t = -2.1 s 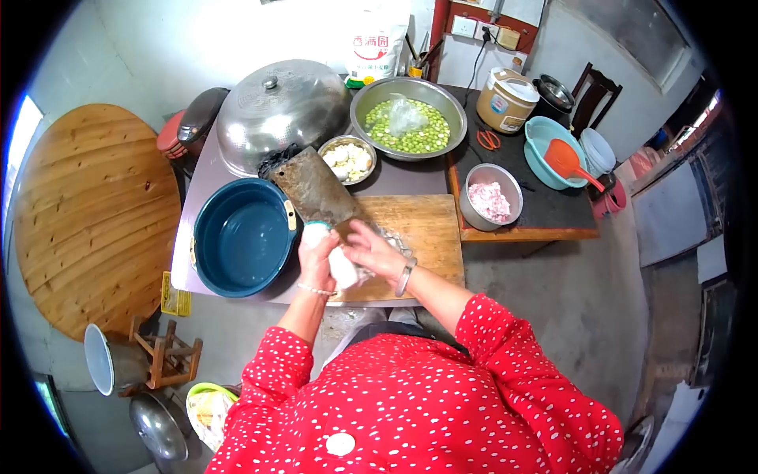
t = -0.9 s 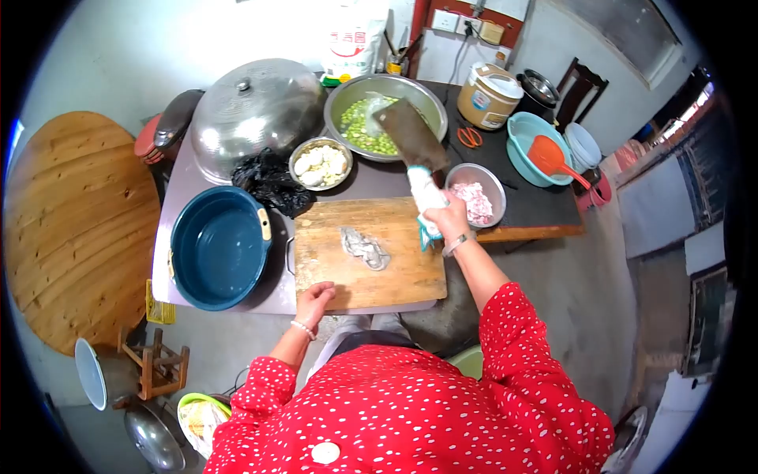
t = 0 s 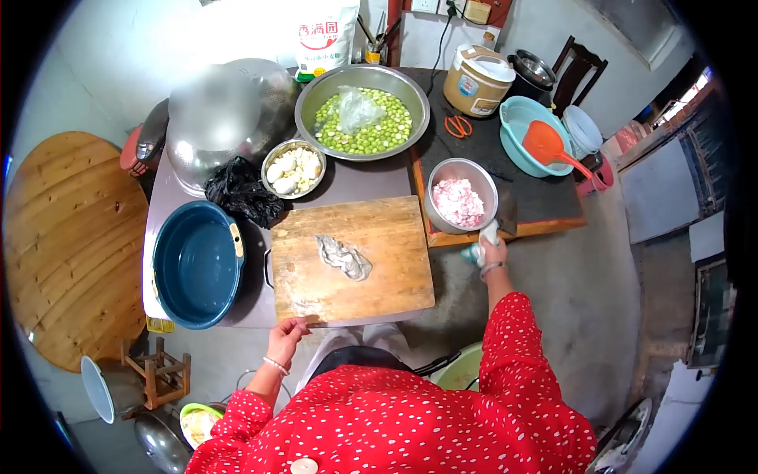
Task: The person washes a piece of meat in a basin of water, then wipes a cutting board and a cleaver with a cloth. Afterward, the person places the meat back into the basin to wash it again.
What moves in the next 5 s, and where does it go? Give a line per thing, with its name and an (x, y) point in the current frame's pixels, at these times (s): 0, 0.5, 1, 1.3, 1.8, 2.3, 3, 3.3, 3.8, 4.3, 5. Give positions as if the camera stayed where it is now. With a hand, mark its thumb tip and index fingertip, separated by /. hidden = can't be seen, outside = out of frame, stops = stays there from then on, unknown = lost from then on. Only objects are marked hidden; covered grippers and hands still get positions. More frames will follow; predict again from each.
grey-white wiping cloth: (343, 257) (343, 257) (321, 254) (322, 250) (364, 224) (338, 275) (333, 244) (336, 219) (319, 277) (339, 268) (337, 265)
left hand: (303, 325)/(306, 322) (310, 319)/(310, 316) (303, 328)/(280, 298) (291, 311)/(282, 294) stops
right hand: (482, 237)/(488, 234) (495, 243)/(498, 237) (349, 275)/(330, 256) (345, 265)/(333, 252) (376, 246)/(371, 231) (347, 273)/(340, 265) (357, 258)/(347, 244) (343, 236)/(337, 221) (338, 297)/(322, 286) (363, 253)/(348, 236) (351, 289)/(340, 278)

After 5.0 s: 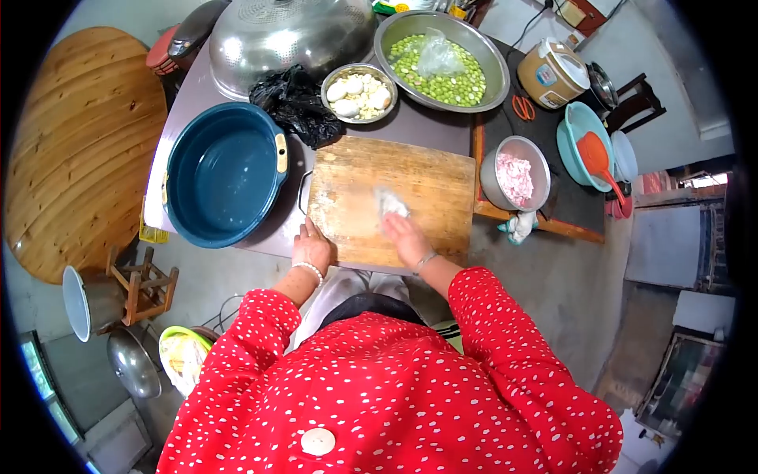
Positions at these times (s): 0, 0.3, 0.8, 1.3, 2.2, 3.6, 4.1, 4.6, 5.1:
grey-white wiping cloth: (391, 206) (407, 198) (433, 235) (436, 215) (379, 210) (418, 208) (430, 215) (460, 244) (456, 249)
left hand: (326, 248)/(312, 225) (327, 247)/(311, 222) (330, 250)/(313, 224) (332, 252)/(315, 225) (329, 246)/(317, 224) (330, 249)/(316, 225) (331, 247)/(318, 228) (395, 227)/(389, 225) (419, 219)/(412, 195)
right hand: (393, 235)/(384, 221) (411, 218)/(401, 204) (439, 226)/(437, 209) (441, 239)/(434, 219) (390, 234)/(377, 217) (406, 239)/(398, 225) (444, 203)/(430, 189) (471, 236)/(463, 225) (471, 243)/(463, 232)

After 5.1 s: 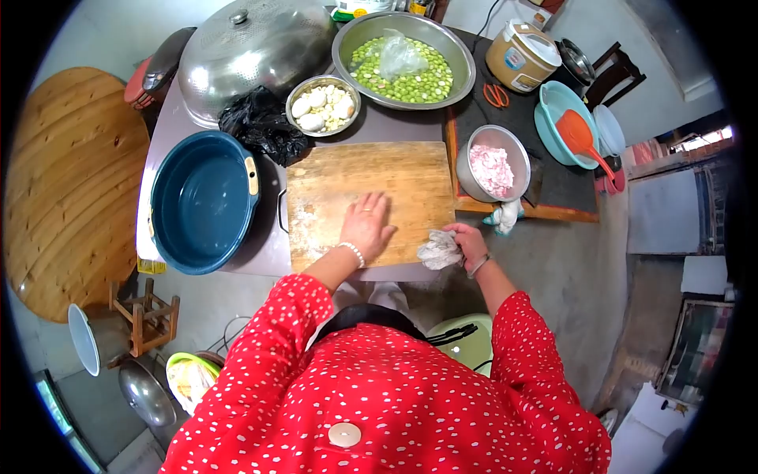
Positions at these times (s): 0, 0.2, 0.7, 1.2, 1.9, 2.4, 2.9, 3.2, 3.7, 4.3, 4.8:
left hand: (393, 224)/(383, 201) (403, 229)/(399, 199) (264, 310)/(266, 306) (384, 266)/(383, 236) (334, 272)/(337, 266) (308, 290)/(308, 288) (370, 273)/(376, 244) (282, 302)/(278, 275) (275, 294)/(271, 289) (287, 295)/(284, 293) (331, 276)/(327, 274)

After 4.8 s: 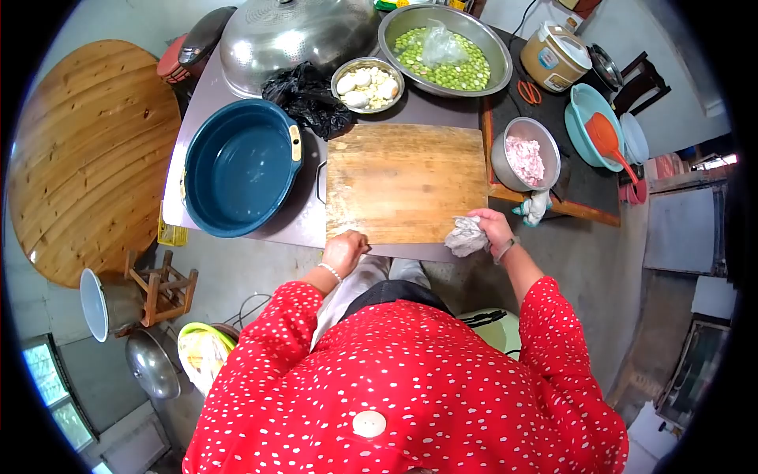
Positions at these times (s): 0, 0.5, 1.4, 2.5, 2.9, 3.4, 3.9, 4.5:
grey-white wiping cloth: (465, 236) (460, 223) (463, 233) (485, 206) (419, 232) (465, 237) (371, 227) (387, 201)
left hand: (366, 248)/(362, 246) (288, 302)/(280, 291) (305, 273)/(305, 264) (345, 243)/(321, 213) (344, 243)/(321, 214) (344, 242)/(322, 216) (331, 243)/(325, 217) (328, 240)/(322, 213)
right hand: (477, 225)/(467, 215) (473, 212)/(462, 200) (476, 221)/(465, 211) (491, 222)/(484, 208) (425, 247)/(418, 238) (474, 248)/(464, 238) (375, 235)/(362, 227) (387, 206)/(382, 195)

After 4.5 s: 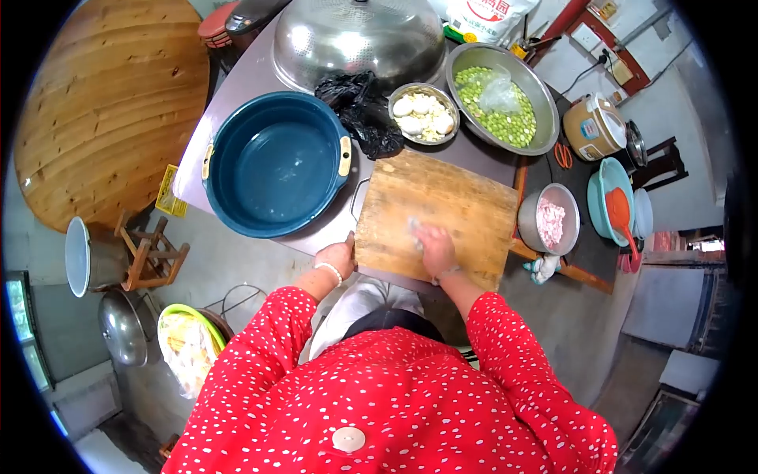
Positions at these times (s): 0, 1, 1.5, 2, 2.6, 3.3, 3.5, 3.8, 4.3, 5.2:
grey-white wiping cloth: (416, 233) (417, 264) (400, 210) (381, 252) (333, 193) (298, 179) (298, 179) (298, 179) (298, 179) (314, 179)
left hand: (353, 261)/(351, 232) (354, 263)/(351, 233) (355, 262)/(352, 234) (367, 263)/(362, 254) (267, 221)/(299, 220) (248, 251)/(278, 242) (267, 282)/(268, 273) (271, 300)/(265, 299) (257, 258)/(239, 237) (306, 176)/(303, 168)
right hand: (420, 242)/(417, 230) (430, 262)/(417, 258) (399, 223)/(388, 207) (384, 242)/(377, 236) (334, 155)/(329, 158) (292, 250)/(284, 233) (320, 243)/(317, 234) (367, 232)/(362, 226) (411, 244)/(406, 238) (306, 189)/(302, 186)

